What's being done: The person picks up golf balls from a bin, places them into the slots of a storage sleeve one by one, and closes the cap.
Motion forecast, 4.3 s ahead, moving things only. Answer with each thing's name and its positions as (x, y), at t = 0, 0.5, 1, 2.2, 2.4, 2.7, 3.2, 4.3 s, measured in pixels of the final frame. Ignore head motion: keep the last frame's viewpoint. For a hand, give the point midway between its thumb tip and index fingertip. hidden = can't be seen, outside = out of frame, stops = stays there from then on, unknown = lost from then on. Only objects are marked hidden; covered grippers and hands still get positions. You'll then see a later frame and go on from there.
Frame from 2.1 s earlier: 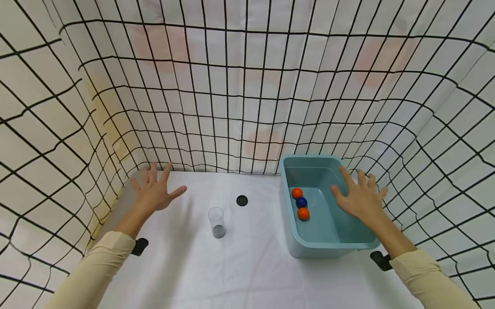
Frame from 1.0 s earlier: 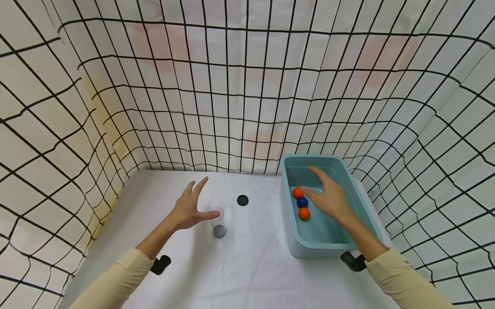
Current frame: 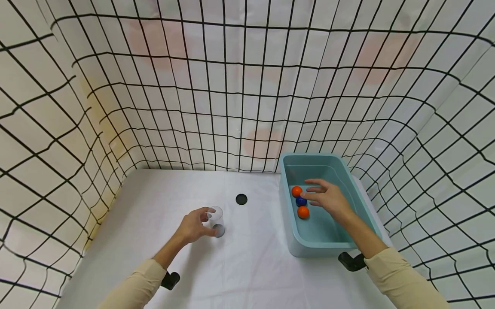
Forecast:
clear plastic storage sleeve: (217, 221) (217, 219) (217, 206) (216, 196) (215, 195) (215, 197) stops
left hand: (221, 221) (222, 218) (223, 206) (222, 196) (221, 196) (220, 197) (219, 199) (217, 200)
right hand: (306, 186) (309, 185) (313, 178) (313, 186) (311, 190) (312, 198) (309, 207) (307, 209)

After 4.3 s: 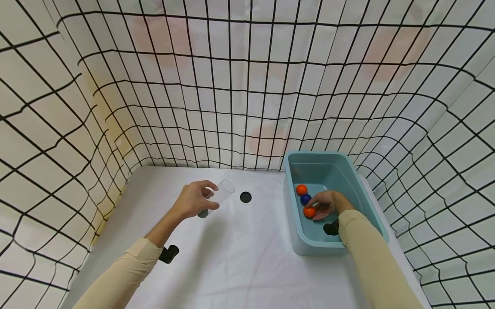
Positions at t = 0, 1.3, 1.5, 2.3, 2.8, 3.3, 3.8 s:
clear plastic storage sleeve: (216, 197) (235, 197) (239, 196) (253, 193) stops
orange golf ball: (309, 211) (315, 179) (307, 173) (274, 177) (269, 181) (268, 181) (241, 206)
left hand: (221, 198) (243, 194) (246, 193) (259, 193) stops
right hand: (312, 208) (316, 176) (309, 170) (276, 174) (272, 177) stops

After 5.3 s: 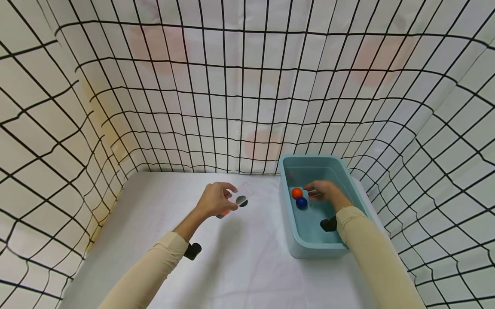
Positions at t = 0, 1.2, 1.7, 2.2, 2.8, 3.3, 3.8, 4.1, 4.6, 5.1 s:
clear plastic storage sleeve: (234, 201) (229, 202) (228, 202) (232, 201) (238, 199) (244, 198) stops
blue golf ball: (302, 203) (302, 203) (302, 204) (314, 194) (298, 175) (270, 185) (265, 191) (262, 190) (262, 190) (243, 200)
left hand: (241, 199) (235, 201) (235, 201) (239, 201) (244, 199) (250, 199) stops
right hand: (308, 188) (306, 199) (307, 200) (315, 190) (298, 173) (271, 181) (265, 187) (264, 188) (264, 188) (266, 183)

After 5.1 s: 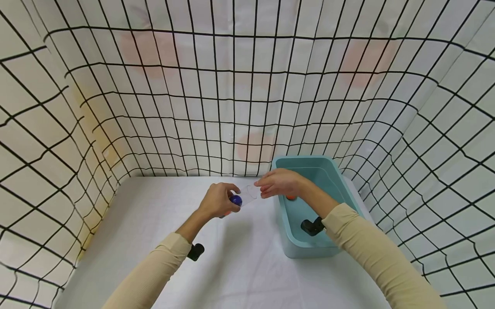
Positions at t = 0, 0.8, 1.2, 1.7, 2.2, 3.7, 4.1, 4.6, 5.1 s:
clear plastic storage sleeve: (237, 201) (225, 203) (221, 205) (217, 207) (214, 208) (218, 208) (219, 208) (223, 208) (228, 205)
blue golf ball: (236, 201) (224, 203) (221, 205) (217, 207) (214, 208) (218, 208) (219, 208) (223, 208) (228, 204)
orange golf ball: (291, 197) (291, 197) (291, 197) (291, 197) (291, 197) (294, 184) (300, 176) (299, 170) (272, 178)
left hand: (243, 201) (232, 203) (227, 204) (224, 206) (221, 207) (225, 208) (227, 207) (230, 207) (236, 205)
right hand: (260, 184) (292, 173) (297, 183) (297, 189) (299, 190) (296, 181) (304, 173) (301, 168) (275, 176)

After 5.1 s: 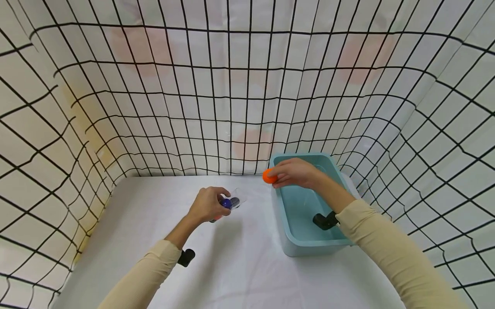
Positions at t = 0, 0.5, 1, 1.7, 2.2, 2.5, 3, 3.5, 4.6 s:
clear plastic storage sleeve: (226, 204) (232, 203) (231, 203) (229, 203) (215, 205) (203, 207) (195, 209) stops
orange golf ball: (216, 218) (222, 217) (221, 216) (220, 216) (206, 218) (193, 221) (187, 222) stops
blue golf ball: (226, 203) (232, 202) (231, 202) (229, 202) (215, 204) (201, 207) (194, 208) stops
orange golf ball: (269, 177) (252, 189) (247, 192) (238, 196) (224, 198) (211, 200) (204, 201) stops
left hand: (234, 204) (239, 203) (239, 202) (237, 203) (223, 205) (209, 207) (203, 209) stops
right hand: (272, 175) (254, 187) (250, 189) (250, 188) (245, 181) (237, 176) (235, 184) (237, 197) (236, 204)

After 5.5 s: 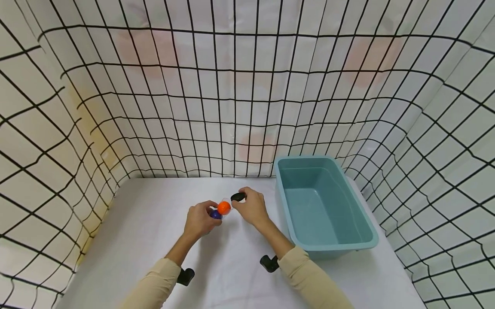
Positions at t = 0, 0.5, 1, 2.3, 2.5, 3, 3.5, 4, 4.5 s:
black round cap: (238, 197) (241, 204) (239, 202) (236, 206) (235, 205) (234, 206) stops
right hand: (240, 196) (241, 204) (240, 202) (235, 206) (235, 206) stops

